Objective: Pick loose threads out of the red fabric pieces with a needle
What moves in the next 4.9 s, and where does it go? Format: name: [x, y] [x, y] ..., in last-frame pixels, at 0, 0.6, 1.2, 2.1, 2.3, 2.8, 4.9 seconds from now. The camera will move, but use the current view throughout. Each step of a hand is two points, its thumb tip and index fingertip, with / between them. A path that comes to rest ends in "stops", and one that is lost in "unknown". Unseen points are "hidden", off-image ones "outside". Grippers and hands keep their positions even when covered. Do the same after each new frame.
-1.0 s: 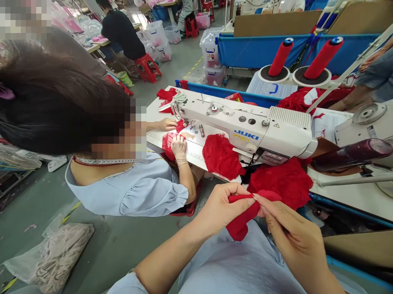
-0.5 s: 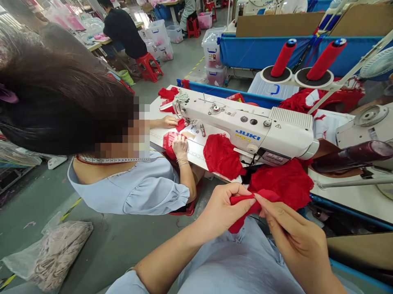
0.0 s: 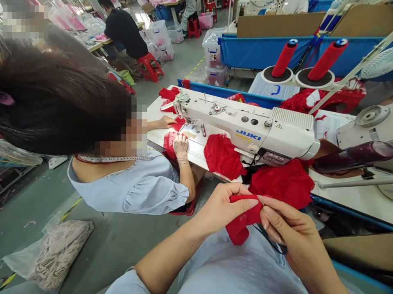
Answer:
red fabric piece: [245, 216] [244, 214] [251, 205] [243, 216] [243, 214] [243, 220] [239, 215]
left hand: [264, 201]/[254, 208] [261, 197]/[251, 204] [259, 198]/[252, 208] [262, 200]/[250, 205] [261, 200]/[251, 208] [258, 202]/[249, 208] [253, 195]/[247, 200]
right hand: [265, 208]/[258, 197] [272, 213]/[254, 196] [269, 214]/[253, 197] [270, 215]/[252, 197] [269, 215]/[252, 198] [264, 217]/[254, 201] [266, 214]/[254, 197]

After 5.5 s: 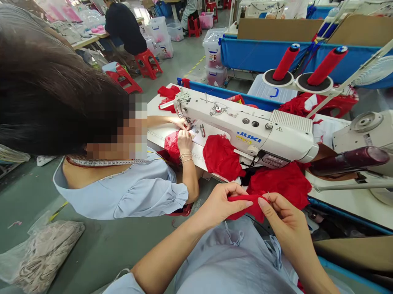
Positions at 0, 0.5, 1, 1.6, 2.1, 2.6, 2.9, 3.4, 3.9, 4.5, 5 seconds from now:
red fabric piece: [251, 209] [246, 215] [245, 216] [245, 216] [245, 216] [246, 217] [246, 219] [245, 214] [245, 219] stops
thin metal needle: [268, 194] [270, 196] [253, 196] [253, 195] [254, 194] [256, 195] [256, 196] [255, 195] [260, 195] [266, 195] [251, 195]
right hand: [259, 200]/[259, 207] [259, 200]/[259, 209] [273, 214]/[254, 197] [272, 214]/[255, 196] [272, 213]/[255, 194] [267, 214]/[254, 196] [266, 215]/[255, 196] [271, 214]/[255, 195] [266, 218]/[259, 201] [269, 206]/[261, 194] [267, 213]/[252, 195]

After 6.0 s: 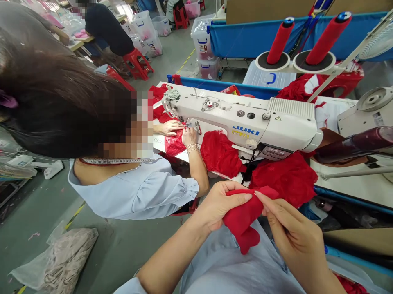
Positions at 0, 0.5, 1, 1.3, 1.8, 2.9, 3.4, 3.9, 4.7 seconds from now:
red fabric piece: [244, 216] [246, 211] [247, 210] [247, 212] [247, 213] [252, 208] [242, 210] [242, 211] [245, 216]
thin metal needle: [254, 192] [256, 193] [256, 192] [257, 192] [258, 194] [273, 192] [251, 192] stops
right hand: [270, 210]/[254, 193] [272, 209]/[256, 194] [273, 211]/[256, 192] [273, 209]/[256, 192] [269, 209]/[256, 192] [266, 198]/[266, 209] [272, 211]/[253, 194] [270, 210]/[251, 190] [267, 209]/[253, 190]

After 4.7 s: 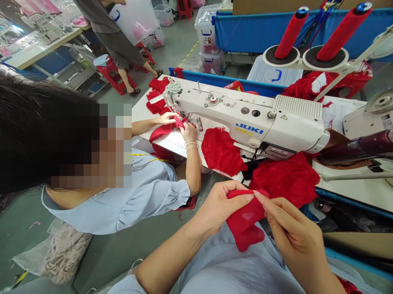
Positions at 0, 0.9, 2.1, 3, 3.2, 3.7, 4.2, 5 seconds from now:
red fabric piece: [246, 217] [245, 217] [244, 223] [245, 225] [245, 227] [245, 227] [245, 223] [245, 221]
thin metal needle: [254, 193] [253, 193] [254, 198] [254, 201] [256, 200] [255, 201] [256, 196] [254, 195]
left hand: [258, 194]/[249, 201] [259, 196]/[252, 202] [258, 199]/[250, 202] [260, 204]/[251, 208] [259, 204]/[249, 207] [260, 204]/[249, 208] [259, 200]/[249, 203] [261, 197]/[252, 203]
right hand: [268, 211]/[255, 191] [272, 212]/[252, 192] [269, 215]/[252, 197] [271, 220]/[254, 201] [265, 217]/[253, 201] [270, 218]/[253, 201] [272, 214]/[254, 195] [269, 214]/[252, 195]

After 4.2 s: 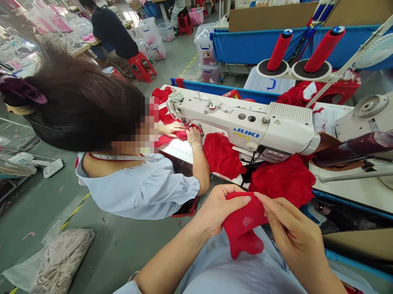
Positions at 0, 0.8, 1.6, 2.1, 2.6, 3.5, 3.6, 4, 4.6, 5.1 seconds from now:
red fabric piece: [244, 219] [244, 216] [244, 216] [252, 201] [243, 207] [239, 217] [239, 218] [239, 222] stops
thin metal needle: [254, 194] [252, 193] [252, 193] [266, 183] [260, 183] [247, 193] stops
left hand: [256, 196]/[247, 201] [257, 194]/[250, 200] [257, 195]/[250, 201] [250, 197]/[242, 196] [247, 195]/[244, 191] [250, 196]/[242, 199] [250, 197]/[241, 201] [252, 199]/[242, 202] [254, 199]/[241, 202] [255, 198]/[243, 203]
right hand: [269, 210]/[252, 193] [267, 211]/[249, 192] [263, 206]/[252, 191] [259, 191]/[259, 197] [254, 192]/[255, 197] [266, 208]/[247, 192] [266, 209]/[248, 193] [258, 210]/[245, 195] [264, 212]/[244, 195] [264, 212]/[246, 195]

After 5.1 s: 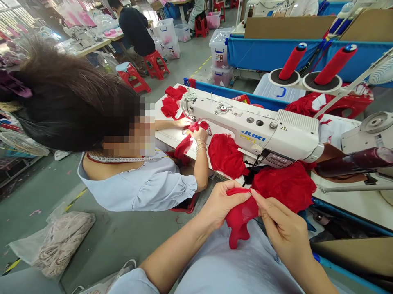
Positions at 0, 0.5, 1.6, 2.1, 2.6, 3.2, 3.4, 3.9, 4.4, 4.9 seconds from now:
right hand: [263, 207]/[248, 190] [263, 206]/[249, 188] [261, 207]/[249, 189] [263, 208]/[250, 190] [256, 205]/[250, 193] [257, 203]/[251, 192] [260, 205]/[251, 192] [265, 211]/[250, 191] [261, 210]/[249, 194] [258, 196]/[253, 199]

